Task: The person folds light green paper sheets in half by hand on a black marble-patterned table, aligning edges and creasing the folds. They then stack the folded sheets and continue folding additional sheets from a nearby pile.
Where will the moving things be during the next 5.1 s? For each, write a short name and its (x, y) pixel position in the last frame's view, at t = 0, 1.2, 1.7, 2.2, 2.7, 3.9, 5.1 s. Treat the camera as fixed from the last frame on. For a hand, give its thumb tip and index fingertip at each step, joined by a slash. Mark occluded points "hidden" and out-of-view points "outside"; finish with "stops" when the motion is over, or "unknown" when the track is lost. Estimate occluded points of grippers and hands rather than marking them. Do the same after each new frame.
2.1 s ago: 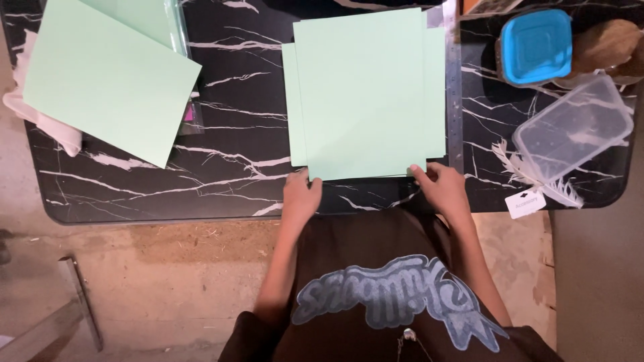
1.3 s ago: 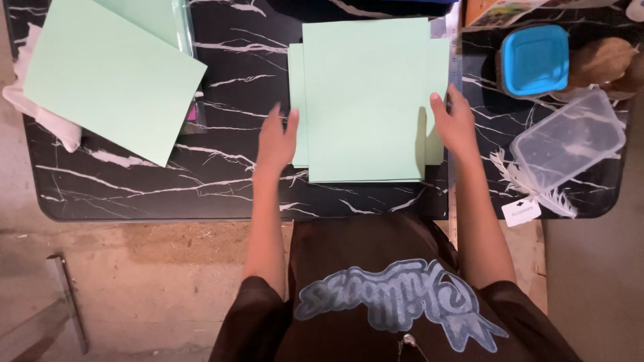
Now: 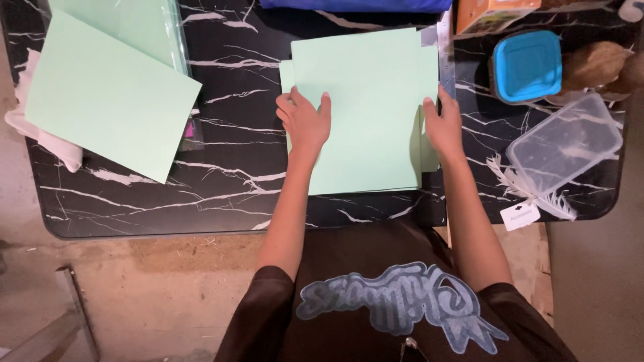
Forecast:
stack of light green paper sheets: (359, 111) (371, 115) (360, 121) (350, 119) (372, 121) (396, 91) (417, 81)
left hand: (327, 98)/(293, 90) (317, 114)/(282, 106) (327, 124)/(287, 112) (306, 188)/(289, 200) (327, 197)/(312, 207) (412, 22)/outside (405, 17)/(391, 28)
right hand: (427, 100)/(438, 83) (409, 112)/(438, 97) (413, 124)/(435, 110) (411, 183)/(418, 189) (414, 199)/(427, 187) (393, 186)/(383, 188) (407, 165)/(381, 179)

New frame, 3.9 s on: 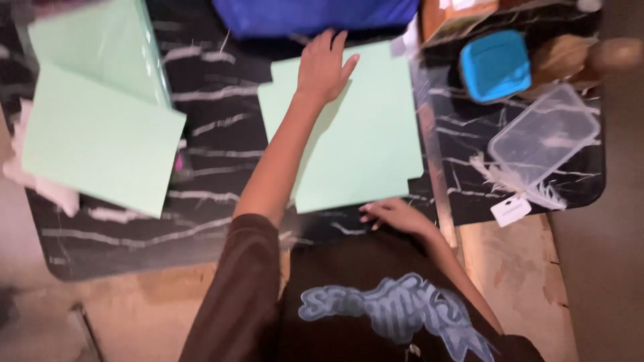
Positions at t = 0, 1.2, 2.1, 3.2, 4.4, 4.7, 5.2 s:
stack of light green paper sheets: (344, 126) (360, 116) (332, 151) (319, 152) (291, 148) stops
loose light green paper sheets: (101, 139) (101, 139) (101, 139) (101, 139) (240, 175) (276, 138) (318, 140)
left hand: (357, 55)/(342, 30) (353, 48)/(343, 59) (303, 217)/(298, 227) (280, 151)/(252, 151) (188, 261)/(199, 236) (169, 220)/(181, 210) (159, 171)/(125, 146)
right hand: (369, 208)/(362, 210) (378, 187)/(355, 203) (388, 217)/(400, 194) (368, 165)/(401, 144) (243, 165)/(261, 148) (277, 170)/(293, 165) (321, 176)/(329, 168)

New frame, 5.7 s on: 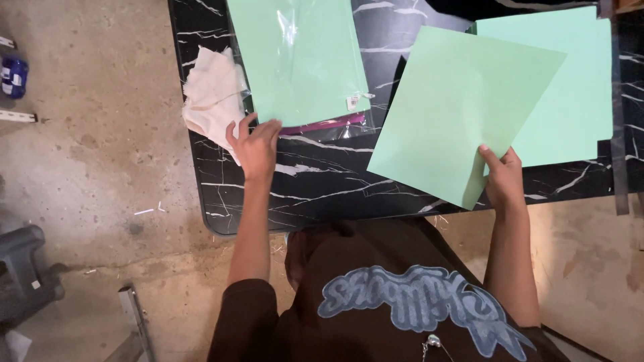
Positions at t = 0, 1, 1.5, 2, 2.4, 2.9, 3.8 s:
loose light green paper sheets: (466, 113) (469, 122) (420, 150) (444, 136) (451, 132) (456, 134) (435, 136)
light green paper sheet: (300, 55) (401, 132) (424, 146) (445, 136) (452, 132) (457, 134) hidden
light green paper sheet: hidden hidden hidden (297, 61) (304, 69) (328, 184) (438, 137)
left hand: (280, 127)/(278, 122) (408, 104)/(411, 76) (436, 98)/(421, 80) (337, 133)/(322, 110) (290, 133)/(285, 119) (362, 217)/(379, 187) (386, 103)/(377, 89)
right hand: (483, 145)/(482, 141) (480, 153)/(480, 145) (498, 145)/(471, 150) (481, 150)/(486, 141) (489, 150)/(492, 141) (494, 152)/(499, 140) (474, 137)/(479, 128)

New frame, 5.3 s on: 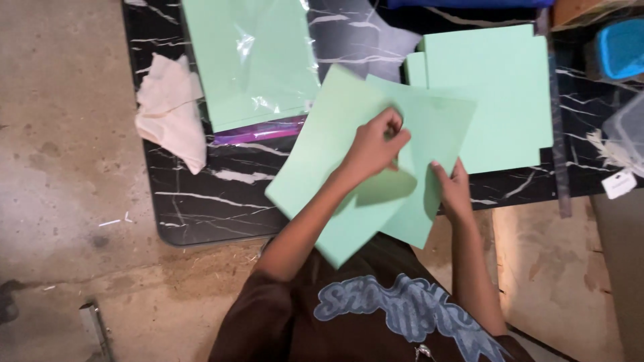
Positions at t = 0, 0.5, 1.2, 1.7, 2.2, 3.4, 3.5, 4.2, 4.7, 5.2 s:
loose light green paper sheets: (428, 156) (387, 167) (396, 157) (401, 155) (392, 158) (406, 149) (406, 148) (420, 158) (383, 148) (380, 146)
light green paper sheet: (344, 163) (385, 169) (396, 160) (403, 157) hidden hidden hidden hidden hidden hidden
light green paper sheet: hidden hidden (256, 68) (280, 124) (381, 164) (404, 152) (405, 151) hidden hidden hidden
light green paper sheet: hidden hidden hidden hidden hidden (251, 62) (257, 71) (352, 142) (368, 147) (368, 148)
left hand: (409, 132)/(400, 132) (374, 111)/(385, 119) (244, 141)/(249, 117) (355, 178)/(362, 153) (421, 111)/(408, 89) (246, 128)/(239, 104) (253, 136)/(246, 115) (412, 106)/(406, 91) (307, 117)/(298, 101) (286, 156)/(253, 143)
right hand: (436, 164)/(438, 154) (424, 167)/(441, 146) (439, 164)/(456, 148) (439, 163)/(459, 148) (443, 154)/(446, 141) (454, 148)/(459, 141) (453, 149)/(459, 141) (451, 151)/(459, 144) (433, 145)/(454, 134) (405, 156)/(463, 117)

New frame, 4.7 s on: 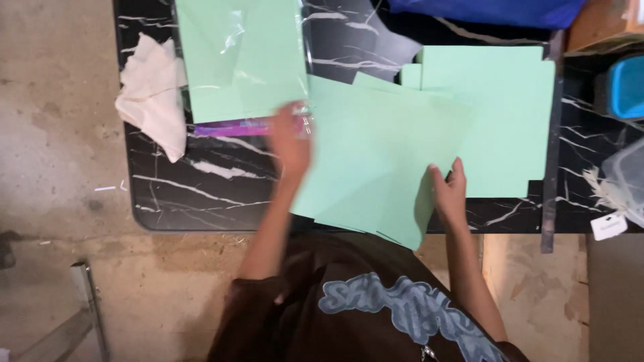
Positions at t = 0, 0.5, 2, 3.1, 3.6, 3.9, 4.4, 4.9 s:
light green paper sheet: hidden hidden (233, 156) (389, 154) (391, 157) (391, 152) (391, 155) hidden
light green paper sheet: hidden hidden hidden hidden (265, 61) (261, 71) (175, 187) (350, 144)
left hand: (307, 120)/(300, 103) (283, 157)/(250, 140) (184, 192)/(192, 192) (331, 153)/(328, 144) (245, 98)/(256, 113) (235, 118)/(248, 126) (97, 205)/(117, 213) (374, 196)/(372, 186)
right hand: (433, 165)/(456, 155) (402, 173)/(467, 141) (409, 183)/(427, 170) (409, 181)/(422, 164) (410, 183)/(424, 166) (411, 182)/(423, 166) stops

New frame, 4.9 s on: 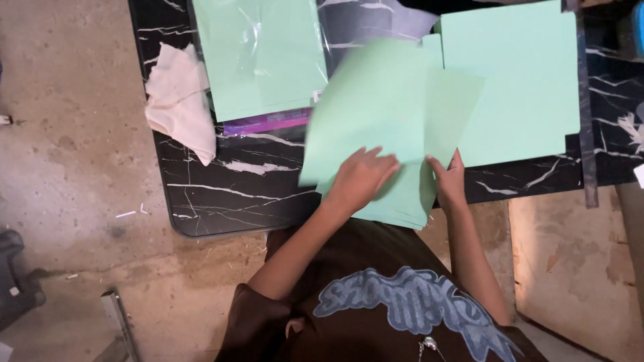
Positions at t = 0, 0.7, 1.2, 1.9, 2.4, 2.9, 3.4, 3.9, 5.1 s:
loose light green paper sheets: (402, 149) (403, 134) (403, 134) (399, 140) (398, 136) (400, 138) (400, 136) (402, 136) (397, 145)
light green paper sheet: (367, 121) (403, 128) (403, 130) (401, 133) hidden hidden hidden hidden hidden
light green paper sheet: hidden (272, 62) (270, 61) (191, 135) (398, 127) (402, 135) (400, 134) (404, 134) hidden
light green paper sheet: hidden hidden hidden hidden hidden hidden (267, 59) (278, 97) (397, 143)
left hand: (397, 169)/(393, 161) (249, 111)/(262, 122) (253, 109)/(260, 116) (166, 184)/(166, 159) (396, 197)/(414, 189) (402, 195)/(413, 180) (269, 123)/(251, 85) (289, 169)/(293, 156) (410, 96)/(404, 87)

